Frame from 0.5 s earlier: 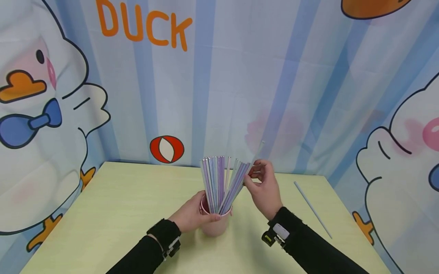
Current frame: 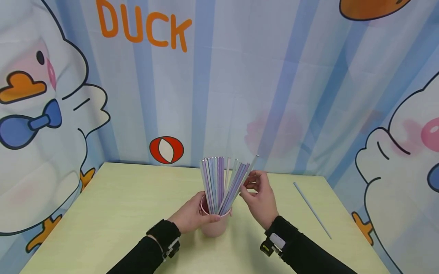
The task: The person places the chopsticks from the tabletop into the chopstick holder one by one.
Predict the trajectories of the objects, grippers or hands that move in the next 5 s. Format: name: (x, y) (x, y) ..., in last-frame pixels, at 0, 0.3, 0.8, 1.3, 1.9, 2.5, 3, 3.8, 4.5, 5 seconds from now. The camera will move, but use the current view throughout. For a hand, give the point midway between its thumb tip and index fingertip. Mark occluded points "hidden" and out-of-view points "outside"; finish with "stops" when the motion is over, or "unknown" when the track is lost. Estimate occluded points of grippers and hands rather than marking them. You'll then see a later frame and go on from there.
pale green straw-like chopstick: (240, 186) (238, 192) (236, 196) stops
light blue straw-like chopstick: (312, 210) (312, 210) (312, 210) (312, 210) (312, 210) (311, 208) (311, 208) (301, 218) (286, 223) (272, 211)
right hand: (242, 177) (240, 183) (238, 188) (246, 190) (281, 189) (295, 196) (296, 198) (289, 204) (270, 200) (264, 186)

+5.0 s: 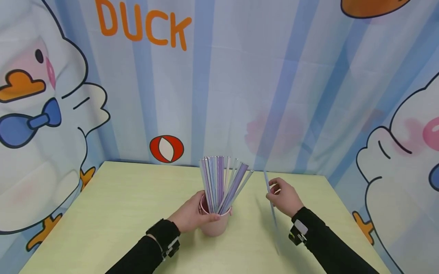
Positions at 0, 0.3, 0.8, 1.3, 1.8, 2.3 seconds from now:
light blue straw-like chopstick: (272, 211) (268, 203) (257, 179) (246, 175) (238, 183) (234, 195)
right hand: (264, 185) (266, 176) (259, 162) (249, 159) (241, 170) (235, 184)

